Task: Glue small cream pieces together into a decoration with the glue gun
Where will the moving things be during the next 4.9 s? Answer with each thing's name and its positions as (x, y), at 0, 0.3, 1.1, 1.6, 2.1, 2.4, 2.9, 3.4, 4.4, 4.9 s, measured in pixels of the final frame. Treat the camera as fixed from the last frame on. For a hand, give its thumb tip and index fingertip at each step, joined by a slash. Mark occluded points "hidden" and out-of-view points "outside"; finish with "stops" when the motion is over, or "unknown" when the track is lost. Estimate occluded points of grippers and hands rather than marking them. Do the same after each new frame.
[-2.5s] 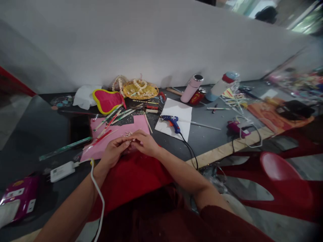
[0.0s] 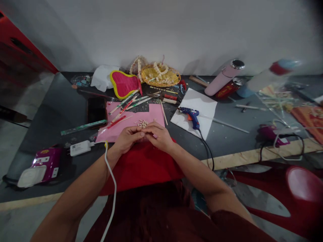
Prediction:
blue hot glue gun: (192, 114) (192, 114) (192, 114) (192, 113) (199, 106) (166, 120) (162, 122) (161, 123) (164, 122) (166, 120)
small cream decoration: (145, 132) (144, 132) (142, 129) (142, 127) (139, 125) (136, 122) (135, 122) (135, 122) (136, 121) hidden
left hand: (145, 134)/(146, 132) (145, 134)/(146, 132) (143, 130)/(144, 130) (141, 128)/(143, 129) (138, 126)/(141, 126) (135, 124)/(137, 124) (135, 123)/(137, 123) (135, 123)/(136, 124) (135, 123)/(136, 123) (148, 138)/(149, 137)
right hand: (146, 133)/(141, 132) (146, 134)/(141, 131) (161, 123)/(160, 118) (192, 119)/(196, 122) (191, 116)/(190, 113) (165, 129)/(163, 126) (163, 131)/(161, 130) (162, 133)/(159, 130) (166, 131)/(161, 128) (168, 124)/(163, 120)

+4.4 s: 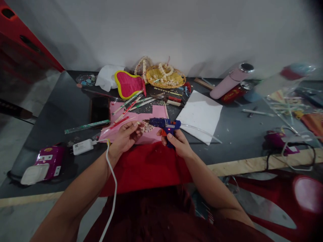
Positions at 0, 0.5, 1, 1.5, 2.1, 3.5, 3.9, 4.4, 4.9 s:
blue hot glue gun: (168, 125) (170, 123) (150, 129) (150, 129) (151, 130) (152, 130) (152, 130) (154, 132) (170, 125)
left hand: (139, 125)/(140, 125) (151, 141)/(152, 140) (151, 143)/(152, 142) (154, 145)/(155, 143) (155, 147)/(156, 146) (157, 148)/(157, 147) (157, 149)/(157, 148) (158, 149)/(158, 148) (153, 144)/(155, 143)
right hand: (170, 134)/(164, 132) (172, 127)/(167, 123) (154, 135)/(148, 124) (174, 134)/(174, 133) (174, 132)/(174, 134) (174, 137)/(174, 134) (174, 137)/(174, 136) (161, 141)/(159, 129) (173, 124)/(164, 121)

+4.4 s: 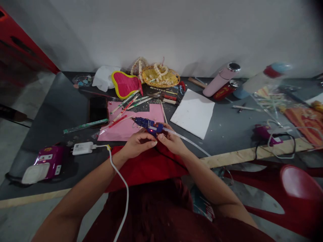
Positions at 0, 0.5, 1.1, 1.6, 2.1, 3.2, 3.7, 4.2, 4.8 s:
blue hot glue gun: (152, 126) (166, 120) (171, 120) (192, 113) (192, 116) stops
small cream decoration: hidden hidden (136, 120) (139, 123) (141, 126) (142, 124) (141, 129) (138, 125) (136, 124)
left hand: (156, 144)/(156, 143) (151, 138)/(153, 137) (136, 121)/(137, 119) (139, 125)/(139, 125) (141, 127)/(141, 127) (142, 126)/(142, 126) (144, 131)/(144, 131) (139, 127)/(140, 126) (137, 126)/(137, 125)
right hand: (159, 136)/(156, 126) (169, 120)/(161, 118) (177, 122)/(167, 123) (195, 109)/(192, 118) (153, 133)/(146, 128) (152, 133)/(143, 123) (153, 127)/(153, 122) (174, 115)/(172, 123) (165, 119)/(163, 120)

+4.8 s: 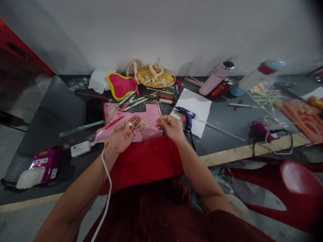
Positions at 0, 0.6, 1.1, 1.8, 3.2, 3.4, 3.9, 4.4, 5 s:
blue hot glue gun: (188, 115) (188, 115) (188, 115) (188, 115) (195, 111) (191, 114) (162, 128) stops
right hand: (161, 119)/(159, 119) (159, 120)/(157, 126) (156, 124)/(153, 127) (162, 118)/(162, 125) (195, 115)/(194, 119) (190, 121)/(186, 119) (164, 137)/(159, 137) stops

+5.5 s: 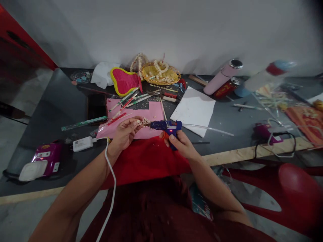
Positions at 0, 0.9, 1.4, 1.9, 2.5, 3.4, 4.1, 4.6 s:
blue hot glue gun: (170, 127) (195, 112) stops
small cream decoration: (138, 122) (136, 119) (136, 120) (142, 122) (142, 124) (143, 124) (141, 129) (142, 125)
left hand: (139, 123)/(139, 123) (136, 122)/(135, 121) (135, 121)/(135, 121) (140, 124)/(141, 123) (142, 126)/(143, 125) (142, 126)/(142, 126) (143, 130)/(144, 129) (143, 126)/(144, 122)
right hand: (172, 135)/(165, 134) (164, 119)/(163, 116) (152, 123)/(152, 122) (147, 126)/(144, 125) (145, 125)/(143, 126) (145, 125)/(143, 125) (143, 130)/(140, 128) (146, 126)/(139, 123)

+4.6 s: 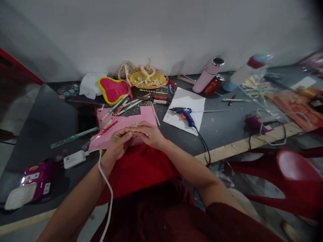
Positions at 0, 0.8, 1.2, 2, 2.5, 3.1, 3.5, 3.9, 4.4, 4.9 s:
small cream decoration: (133, 133) (129, 131) (132, 132) (132, 133) (130, 131) (124, 129) stops
left hand: (133, 134)/(135, 130) (129, 131)/(131, 130) (131, 134)/(134, 131) (132, 134)/(133, 132) (130, 133)/(132, 131) (125, 130)/(126, 129) stops
right hand: (136, 133)/(129, 131) (153, 114)/(151, 120) (135, 135)/(130, 130) (135, 134)/(130, 130) (139, 129)/(138, 129) (144, 123)/(143, 128) (143, 127)/(137, 125) (144, 124)/(144, 124) (145, 127)/(146, 127) (145, 127)/(147, 126)

